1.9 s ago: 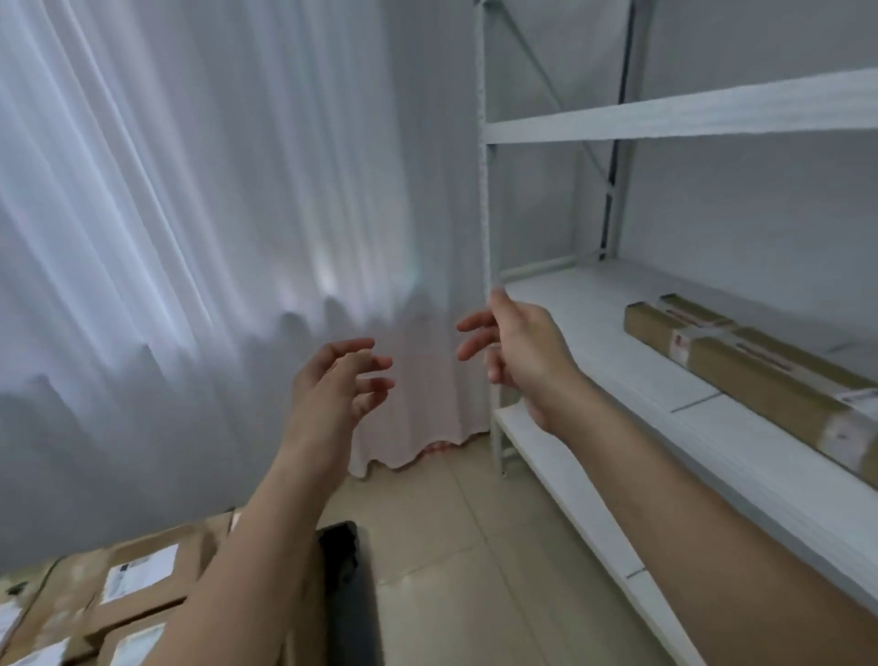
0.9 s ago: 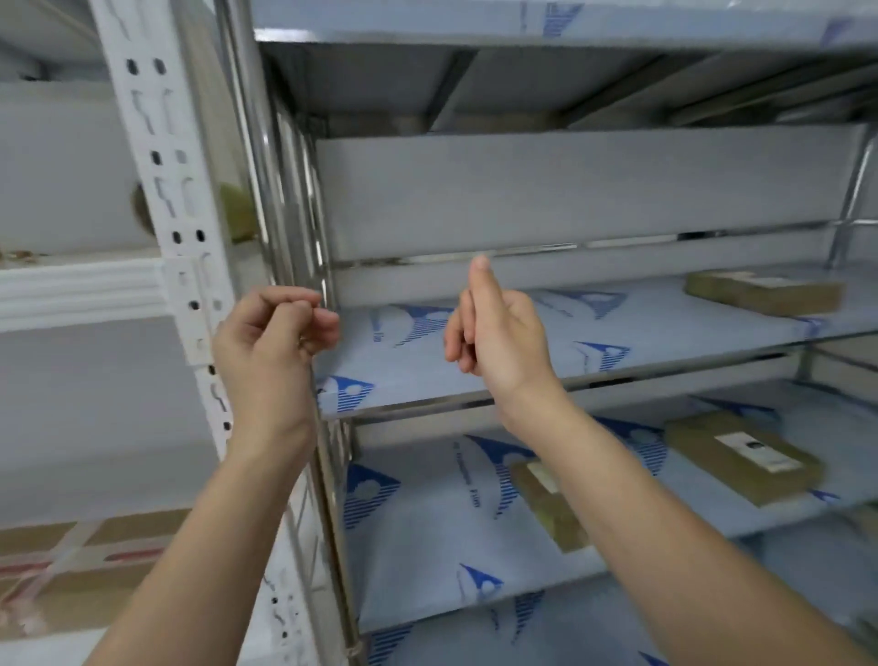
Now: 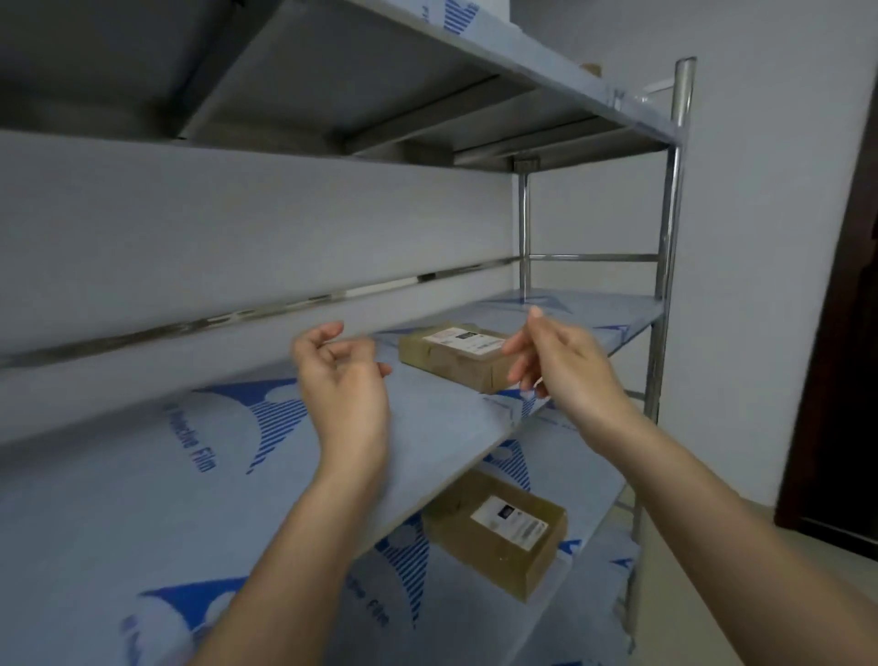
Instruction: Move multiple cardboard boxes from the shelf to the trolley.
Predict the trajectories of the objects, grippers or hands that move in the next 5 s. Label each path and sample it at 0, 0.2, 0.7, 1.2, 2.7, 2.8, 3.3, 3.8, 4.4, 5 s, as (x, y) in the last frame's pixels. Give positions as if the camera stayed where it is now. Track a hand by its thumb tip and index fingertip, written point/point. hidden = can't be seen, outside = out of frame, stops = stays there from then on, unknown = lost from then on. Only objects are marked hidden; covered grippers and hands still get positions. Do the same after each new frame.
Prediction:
small cardboard box with red-circled white label: (460, 356) (460, 356) (481, 352) (477, 355) hidden hidden hidden hidden hidden hidden
left hand: (357, 344)/(342, 321) (432, 360)/(404, 346) (446, 346)/(427, 356) (448, 341)/(446, 376) unknown
right hand: (536, 305)/(504, 353) (566, 308)/(541, 339) (509, 313)/(501, 333) (507, 332)/(499, 355) unknown

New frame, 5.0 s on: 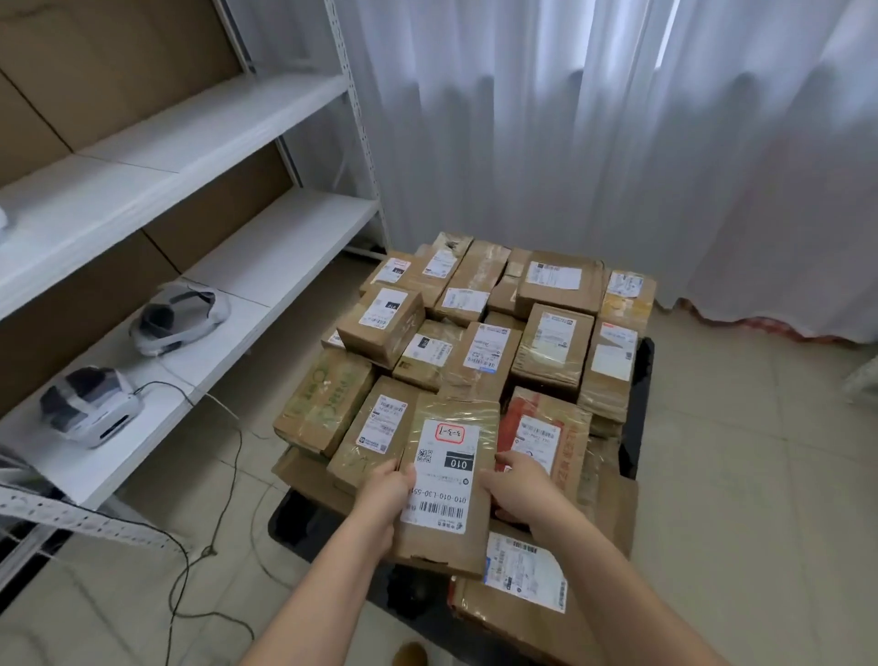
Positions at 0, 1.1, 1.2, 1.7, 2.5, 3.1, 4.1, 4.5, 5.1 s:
small cardboard box with red-circled white label: (446, 483) (456, 471) (455, 472) (445, 465) stops
left hand: (413, 472)/(421, 465) (427, 460)/(429, 453) (428, 461)/(430, 453) (424, 449)/(420, 436) (559, 409)/(572, 394) unknown
right hand: (474, 467)/(478, 462) (478, 466)/(488, 460) (479, 467)/(488, 459) (486, 448)/(490, 441) (670, 446)/(682, 423) unknown

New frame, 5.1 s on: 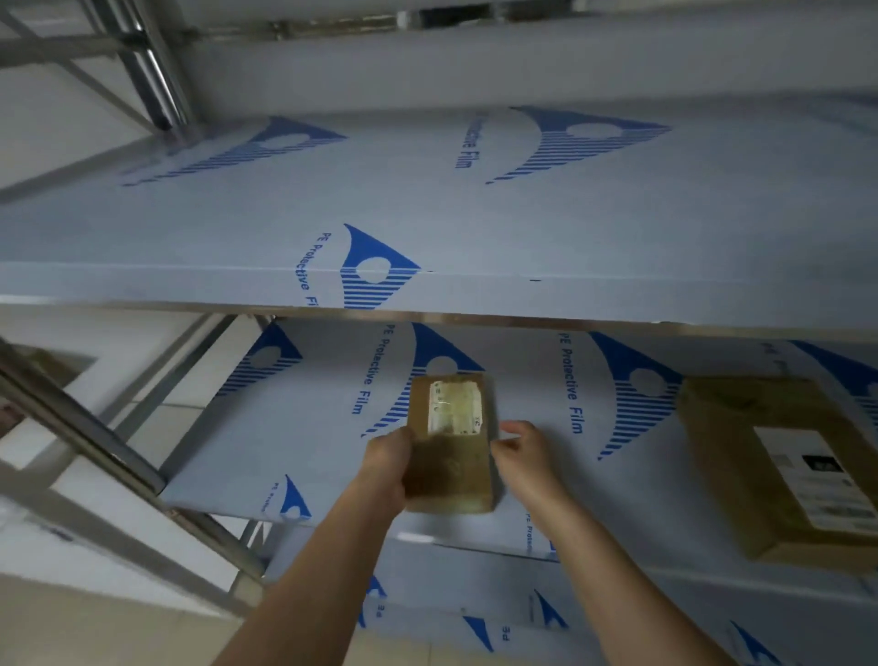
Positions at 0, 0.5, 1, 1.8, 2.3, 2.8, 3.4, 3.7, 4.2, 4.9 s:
small taped cardboard box with yellowish label: (450, 442) (424, 460) (175, 570) outside outside outside outside outside outside outside
left hand: (412, 436)/(408, 438) (380, 468)/(381, 474) (80, 603)/(101, 608) outside outside unknown
right hand: (488, 437)/(496, 425) (442, 450)/(462, 446) (186, 526)/(206, 510) outside outside outside outside outside outside outside

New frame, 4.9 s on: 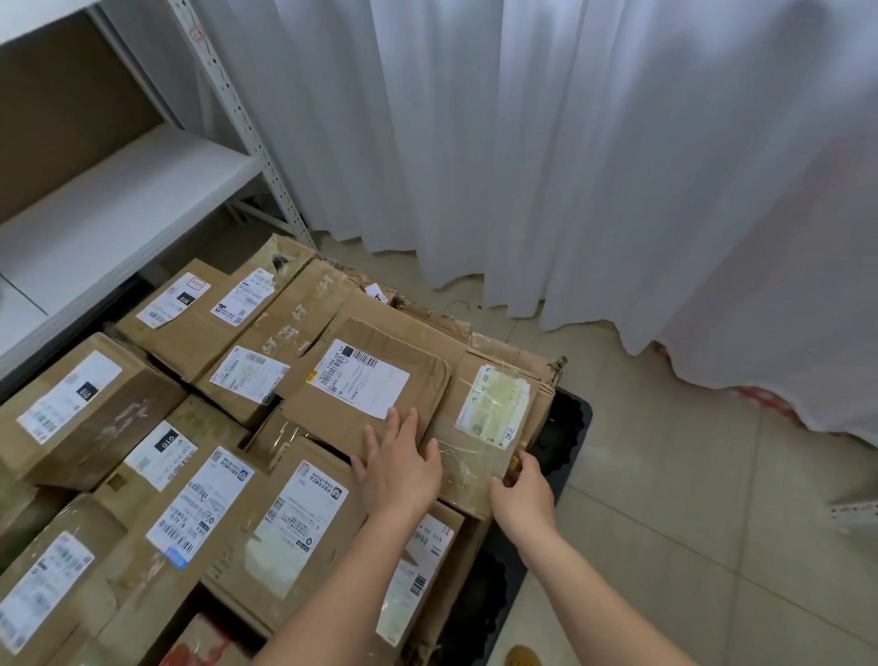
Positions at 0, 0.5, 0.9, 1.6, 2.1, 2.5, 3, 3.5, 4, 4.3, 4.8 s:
left hand: (430, 432)/(408, 401) (419, 404)/(428, 395) (835, 389)/(792, 367) unknown
right hand: (495, 475)/(518, 446) (536, 454)/(586, 420) outside unknown

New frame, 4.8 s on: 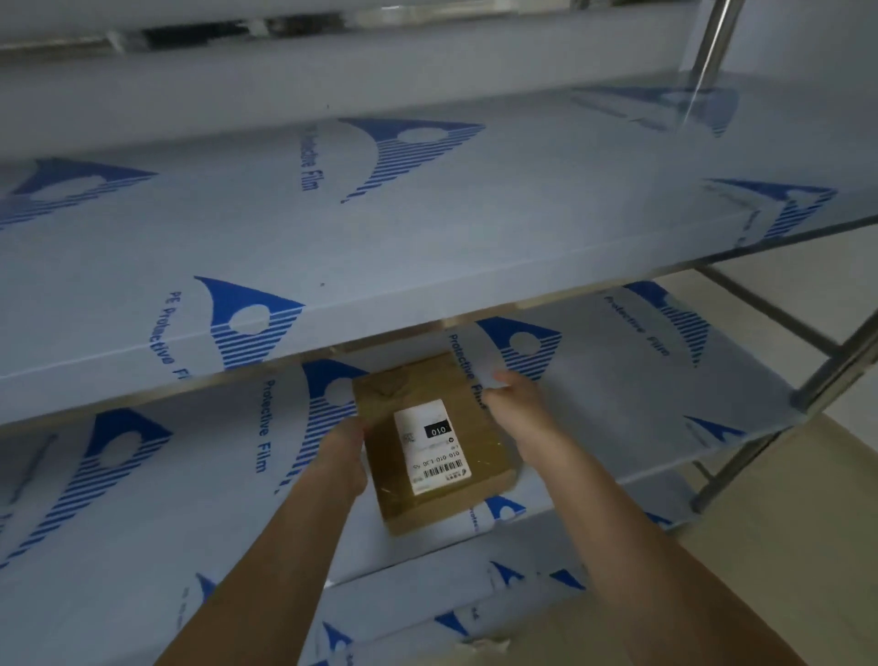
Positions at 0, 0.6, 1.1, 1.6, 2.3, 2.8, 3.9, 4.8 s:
wide flat cardboard box with white 010 label: (431, 441) (400, 475) outside hidden hidden hidden hidden hidden
left hand: (376, 430)/(380, 439) (363, 498)/(365, 509) outside unknown
right hand: (486, 397)/(490, 372) (438, 454)/(457, 438) outside/(199, 620) unknown

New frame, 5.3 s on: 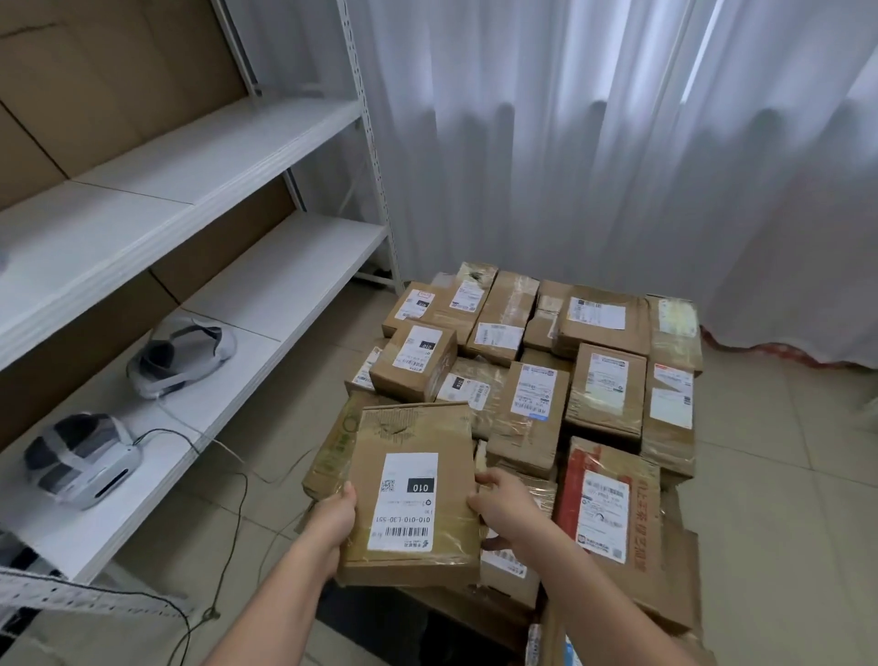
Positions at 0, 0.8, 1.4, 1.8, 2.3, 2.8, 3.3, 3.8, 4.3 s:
wide flat cardboard box with white 010 label: (410, 493) (340, 438) (346, 431) (362, 432) (362, 432) (362, 432) hidden hidden hidden
left hand: (348, 480)/(360, 497) (306, 435)/(309, 434) (310, 436)/(317, 416) (308, 427)/(311, 406) (399, 396)/(403, 372) outside unknown
right hand: (471, 496)/(471, 477) (360, 464)/(383, 452) (366, 460)/(386, 446) (382, 453)/(399, 434) (485, 454)/(489, 429) outside unknown

